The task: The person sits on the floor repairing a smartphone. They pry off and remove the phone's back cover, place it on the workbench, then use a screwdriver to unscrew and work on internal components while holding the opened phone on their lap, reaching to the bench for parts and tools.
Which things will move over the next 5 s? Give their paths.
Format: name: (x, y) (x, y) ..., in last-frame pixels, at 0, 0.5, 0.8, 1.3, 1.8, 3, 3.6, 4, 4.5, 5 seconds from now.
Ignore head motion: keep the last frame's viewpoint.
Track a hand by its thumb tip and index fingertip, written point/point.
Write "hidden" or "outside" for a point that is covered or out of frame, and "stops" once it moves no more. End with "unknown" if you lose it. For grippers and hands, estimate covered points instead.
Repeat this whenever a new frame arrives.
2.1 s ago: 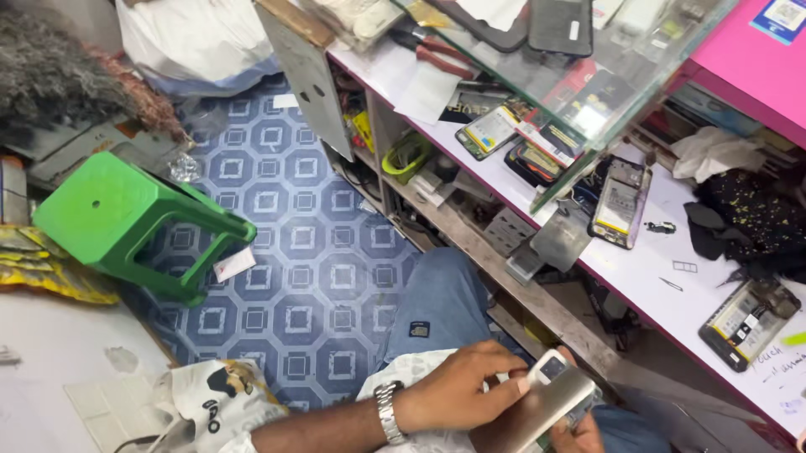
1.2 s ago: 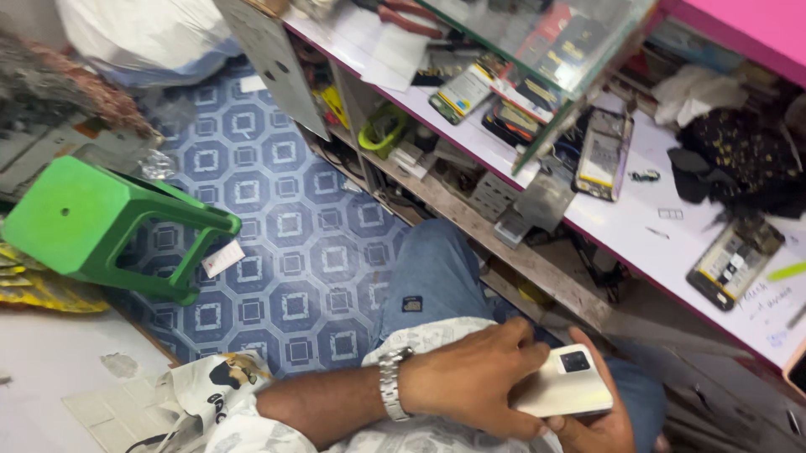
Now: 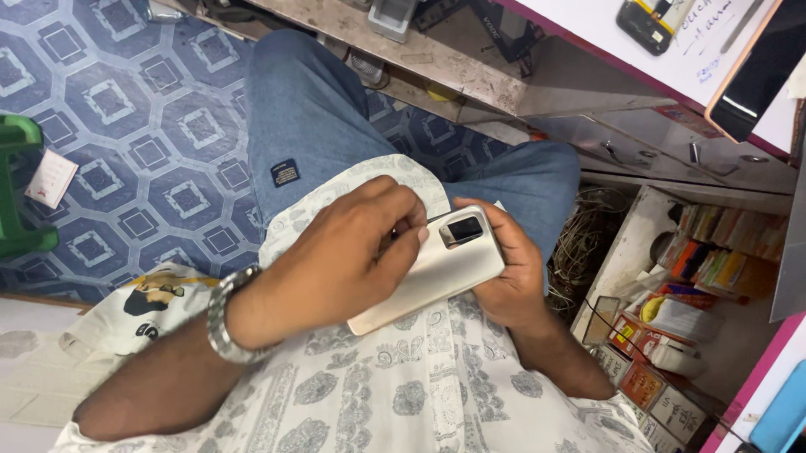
silver phone back cover: (421, 269) (415, 265) (414, 267) (413, 266) (413, 264) (420, 261) (418, 269) (423, 278) (419, 282) (422, 286)
left hand: (421, 238)/(417, 228) (432, 228)/(433, 229) (440, 224)/(438, 224) (450, 221)/(445, 219) (455, 225)/(445, 217) (460, 225)/(451, 220) (454, 236)/(462, 225) (457, 247)/(456, 240) (455, 246)/(453, 241) (458, 257)/(456, 240)
right hand: (456, 255)/(464, 206) (449, 255)/(456, 202) (448, 257)/(453, 203) (448, 256)/(454, 203) (446, 261)/(458, 203) (448, 265)/(458, 210) (447, 270)/(458, 213) (444, 279)/(458, 220) (436, 281)/(449, 224) (438, 277)/(451, 224)

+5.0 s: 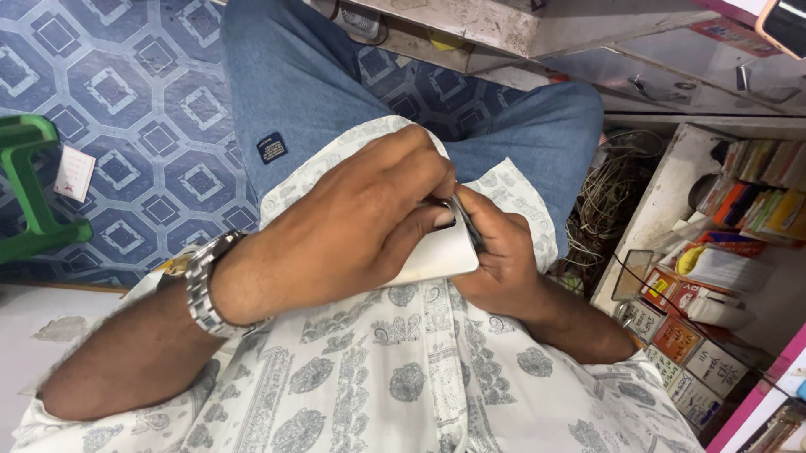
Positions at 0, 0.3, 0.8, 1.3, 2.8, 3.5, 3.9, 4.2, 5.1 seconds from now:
silver phone back cover: (408, 255) (411, 255) (406, 257) (395, 244) (409, 234) (420, 227) (394, 246) (385, 244) (168, 84)
smartphone body with exposed battery: (416, 249) (415, 250) (413, 252) (403, 242) (414, 232) (425, 226) (406, 239) (399, 238) (424, 186)
left hand: (441, 220)/(436, 200) (443, 218)/(434, 199) (442, 214)/(431, 208) (450, 196)/(437, 199) (422, 206)/(436, 180) (412, 202)/(419, 174) (431, 186)/(418, 186) (438, 174)/(434, 192) (86, 104)/(18, 67)
right hand: (431, 244)/(439, 183) (433, 245)/(443, 181) (430, 247)/(437, 184) (436, 238)/(433, 185) (446, 220)/(440, 183) (452, 217)/(442, 173) (448, 211)/(439, 174) (449, 212)/(436, 170) (472, 162)/(457, 140)

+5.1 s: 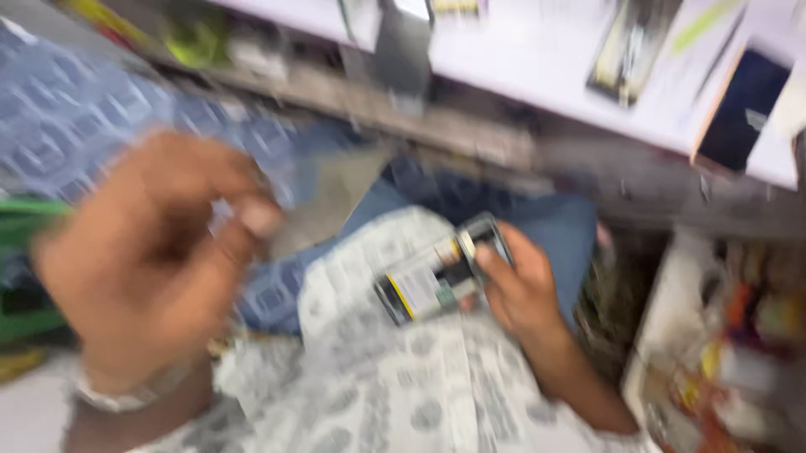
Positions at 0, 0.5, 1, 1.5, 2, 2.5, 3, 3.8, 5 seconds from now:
smartphone body with exposed battery: (443, 269) (452, 263) (468, 268) (468, 277) (432, 259) (406, 250) (392, 246) (396, 255) (411, 276)
left hand: (275, 207)/(259, 192) outside outside (416, 222)/(441, 206) (410, 237)/(449, 223) (381, 235)/(420, 216) (370, 232)/(405, 209) (372, 244)/(408, 217) (388, 268)/(427, 242)
right hand: (482, 251)/(470, 234) (498, 244)/(487, 228) (512, 256)/(501, 234) (519, 257)/(500, 237) (652, 195)/(695, 180) (630, 146)/(693, 106) (699, 163)/(767, 153) (687, 158)/(790, 143) (694, 173)/(800, 137)

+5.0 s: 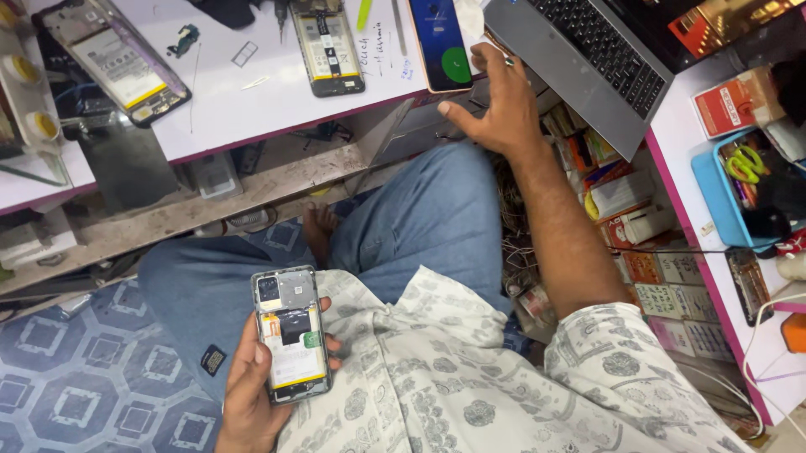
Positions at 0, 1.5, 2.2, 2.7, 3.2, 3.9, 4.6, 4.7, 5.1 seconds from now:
smartphone body with exposed battery: (291, 333) (288, 248) (260, 259) (256, 259) (270, 269) (349, 232) (333, 226) (333, 222) (326, 210)
gray precision screwdriver: (281, 13) (281, 13) outside outside (480, 139) (499, 84) (512, 124) (486, 164) (442, 227)
left hand: (258, 345)/(289, 294) (265, 256)/(287, 219) (241, 270)/(268, 234) (236, 272)/(259, 230) (243, 283)/(268, 242) (337, 242)/(350, 211) (315, 234)/(334, 207) (298, 226)/(334, 204) (287, 204)/(338, 183)
right hand: (437, 106)/(472, 43) (389, 86)/(392, 79) (289, 9)/(264, 3) outside (495, 111)/(468, 110) (486, 62)/(490, 49) (493, 126)/(504, 107) (476, 170)/(473, 146) (441, 226)/(440, 211)

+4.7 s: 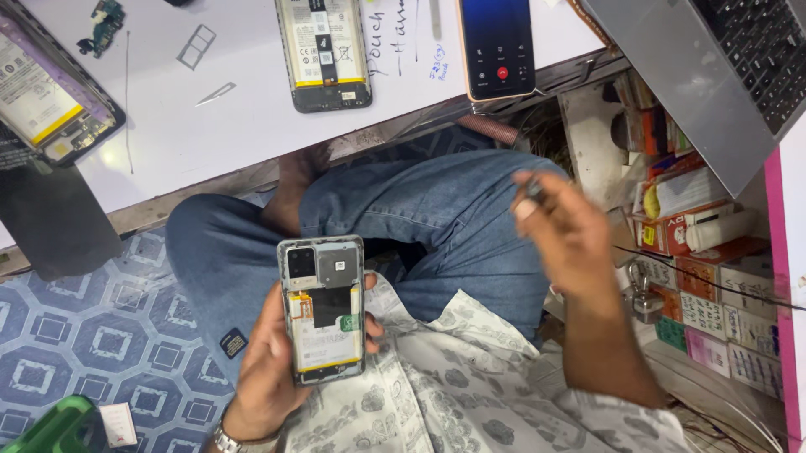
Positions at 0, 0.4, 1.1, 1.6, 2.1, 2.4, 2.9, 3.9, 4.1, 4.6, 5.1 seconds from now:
smartphone body with exposed battery: (322, 308) (314, 290) (290, 302) (298, 359) (303, 410) (299, 440) (298, 452) (286, 431) (286, 434) (282, 431) (296, 416)
gray precision screwdriver: (533, 193) (463, 268) (409, 318) (422, 360) (444, 387) (441, 393) (404, 424) outside outside outside outside
left hand: (273, 333)/(328, 269) (261, 290)/(333, 243) (227, 301)/(296, 240) (232, 356)/(305, 265) (232, 409)/(317, 313) (227, 435)/(322, 336) (228, 445)/(318, 338) (216, 435)/(293, 324) (219, 439)/(295, 328) (229, 436)/(288, 329) (247, 414)/(296, 319)
right hand: (518, 209)/(519, 177) (464, 279)/(465, 257) (408, 319)/(415, 294) (422, 363)/(424, 333) (449, 379)/(449, 353) (408, 374)/(410, 343) (373, 411)/(367, 372) outside/(352, 435) outside/(357, 431) outside/(343, 428) outside/(335, 396)

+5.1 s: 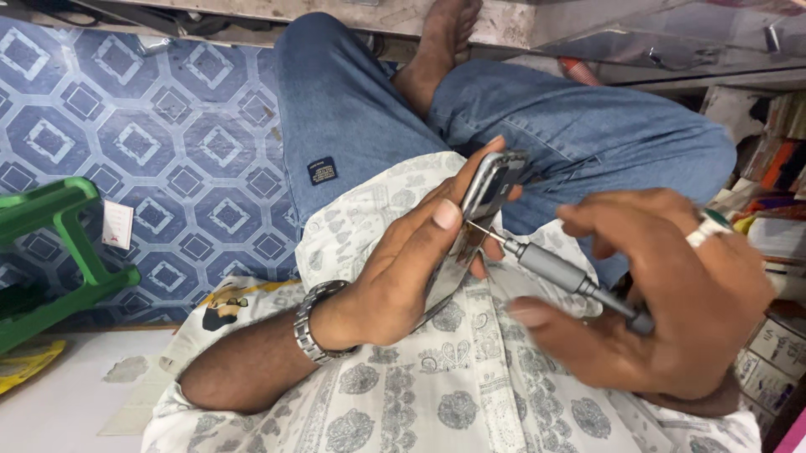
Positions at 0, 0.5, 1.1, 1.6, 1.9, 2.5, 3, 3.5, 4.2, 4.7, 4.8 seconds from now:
smartphone body with exposed battery: (469, 237) (437, 230) (327, 173) (419, 170) (501, 148) (547, 166) (499, 175) (474, 177) (509, 185) (505, 182) (502, 188)
gray precision screwdriver: (562, 276) (504, 246) (359, 116) (484, 131) (600, 130) (655, 174) outside outside (652, 207) (608, 222) (587, 221)
left hand: (445, 204)/(493, 145) (420, 182)/(466, 150) (292, 124)/(340, 107) (397, 124)/(428, 103) (485, 104)/(511, 81) (539, 111)/(569, 101) (483, 119)/(526, 123) (459, 121)/(493, 119) (493, 132)/(543, 138) (469, 130)/(546, 132) (467, 138)/(544, 139)
right hand: (514, 283)/(559, 223) (487, 241)/(512, 248) (330, 108)/(374, 124) (459, 135)/(504, 158) (570, 147)/(598, 109) (626, 183)/(651, 148) outside outside (641, 218)/(660, 195) (593, 221)/(614, 197) (571, 226)/(587, 204)

